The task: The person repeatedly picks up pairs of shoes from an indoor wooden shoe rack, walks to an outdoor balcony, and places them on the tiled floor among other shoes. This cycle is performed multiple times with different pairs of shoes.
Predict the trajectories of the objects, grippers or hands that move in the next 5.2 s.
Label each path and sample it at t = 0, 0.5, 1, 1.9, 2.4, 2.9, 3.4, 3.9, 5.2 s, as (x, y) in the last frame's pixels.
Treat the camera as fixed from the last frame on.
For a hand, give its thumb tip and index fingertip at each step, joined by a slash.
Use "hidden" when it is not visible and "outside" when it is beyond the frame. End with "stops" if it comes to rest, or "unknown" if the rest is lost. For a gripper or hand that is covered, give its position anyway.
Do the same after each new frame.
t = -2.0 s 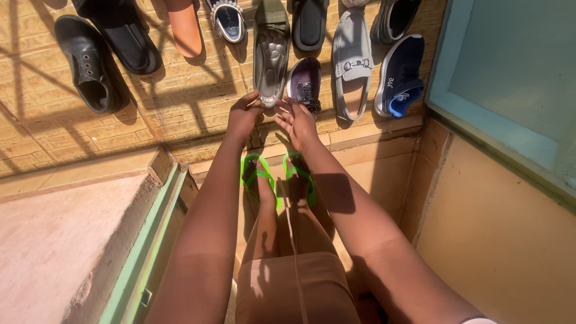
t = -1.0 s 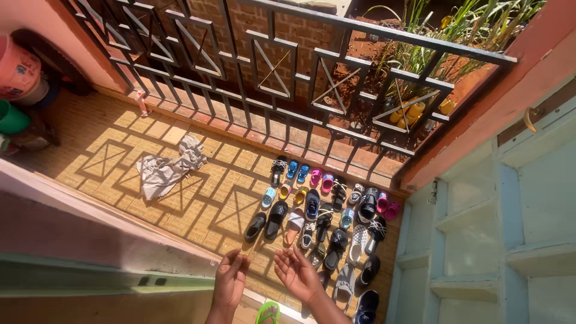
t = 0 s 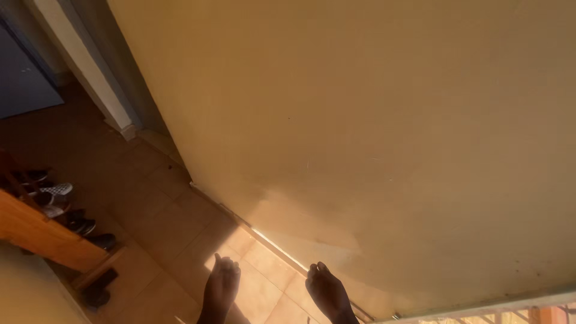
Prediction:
purple knit sneaker: hidden hidden (30, 205) (30, 205) (30, 205) (30, 205) (30, 205) (32, 204) (52, 139)
left hand: (226, 263)/(233, 261) (70, 299)/(88, 280) (94, 231)/(103, 220) (26, 173)/(33, 166) (15, 135)/(19, 130) (3, 118)/(9, 114) (33, 146)/(37, 146) (30, 194)/(20, 202) (45, 130)/(44, 133)
right hand: (328, 262)/(320, 259) (222, 210)/(197, 214) (199, 161)/(180, 167) (102, 112)/(85, 117) (97, 82)/(83, 84) (70, 87)/(61, 91) (58, 120)/(53, 124) (53, 164)/(53, 171) (48, 135)/(53, 137)

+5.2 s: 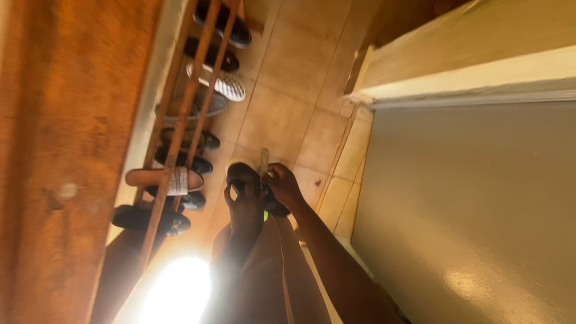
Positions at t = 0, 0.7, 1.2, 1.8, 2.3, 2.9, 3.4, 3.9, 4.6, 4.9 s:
purple knit sneaker: (256, 187) (220, 216) (229, 243) outside outside outside outside outside outside outside
left hand: (260, 193)/(257, 188) (162, 220)/(191, 209) (210, 255)/(206, 239) outside outside outside outside outside outside outside
right hand: (261, 176)/(264, 173) (201, 245)/(192, 239) (239, 302)/(217, 309) outside outside outside outside outside outside outside

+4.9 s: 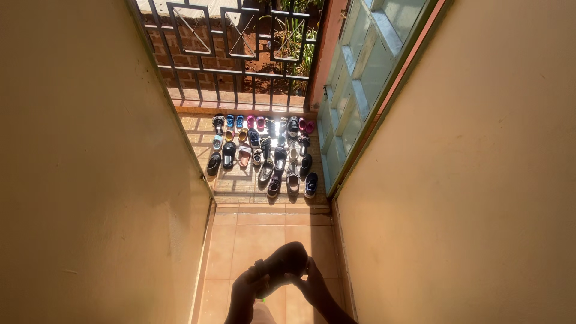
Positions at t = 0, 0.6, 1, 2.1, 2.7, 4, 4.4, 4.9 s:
purple knit sneaker: (281, 265) (287, 191) (289, 172) (246, 145) (251, 174) (252, 168) (252, 168) hidden
left hand: (266, 278)/(265, 267) (266, 208)/(259, 196) (272, 184)/(273, 180) (238, 158)/(238, 158) (248, 186)/(245, 184) (200, 100)/(215, 98) (194, 120)/(190, 117) (252, 234)/(224, 240)
right hand: (287, 276)/(297, 260) (305, 193)/(304, 195) (303, 169)/(303, 176) (246, 151)/(247, 153) (250, 181)/(255, 183) (260, 87)/(252, 91) (251, 87)/(241, 94) (218, 128)/(217, 136)

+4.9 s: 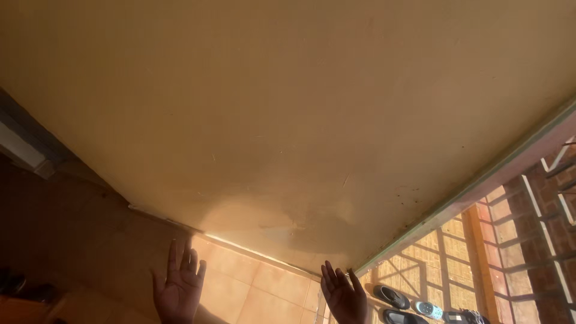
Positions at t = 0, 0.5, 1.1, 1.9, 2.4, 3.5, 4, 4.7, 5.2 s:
left hand: (152, 269)/(176, 243) outside/(19, 318) outside outside outside outside outside outside outside
right hand: (351, 274)/(337, 271) (208, 228)/(204, 227) (153, 206)/(149, 209) (75, 168)/(61, 180) (6, 146)/outside outside outside outside outside

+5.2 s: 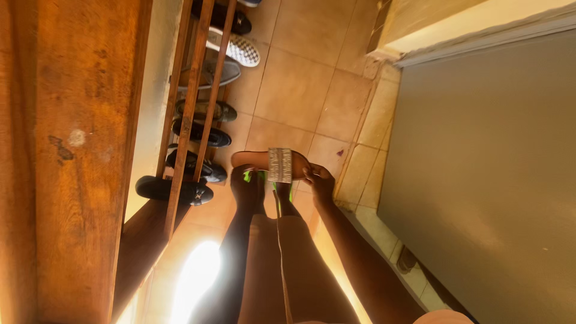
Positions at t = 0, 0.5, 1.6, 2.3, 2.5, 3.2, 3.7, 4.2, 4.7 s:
tan slide sandal with white patterned strap: (271, 165) (302, 184) outside outside outside outside outside outside outside
left hand: (256, 172)/(251, 168) (245, 197)/(244, 184) outside outside outside outside outside outside outside
right hand: (306, 170)/(308, 166) (361, 181)/(361, 172) outside/(201, 321) outside outside outside outside outside outside

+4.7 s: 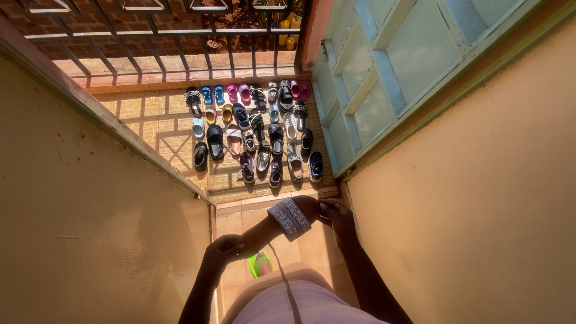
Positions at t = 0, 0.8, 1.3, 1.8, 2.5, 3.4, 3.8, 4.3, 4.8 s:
tan slide sandal with white patterned strap: (279, 224) (286, 152) (294, 121) (312, 121) stops
left hand: (242, 248)/(243, 241) (270, 181)/(268, 175) (286, 143)/(284, 141) (308, 135)/(307, 136) (316, 124)/(316, 124) (295, 110)/(297, 111) (276, 87)/(279, 88) (311, 105)/(305, 111) (325, 161)/(333, 182)
right hand: (325, 206)/(321, 204) (306, 132)/(304, 129) (293, 137)/(295, 138) (312, 132)/(315, 132) (319, 127)/(320, 129) (331, 119)/(323, 118) (336, 104)/(329, 101) (337, 164)/(335, 161) (345, 283)/(341, 268)

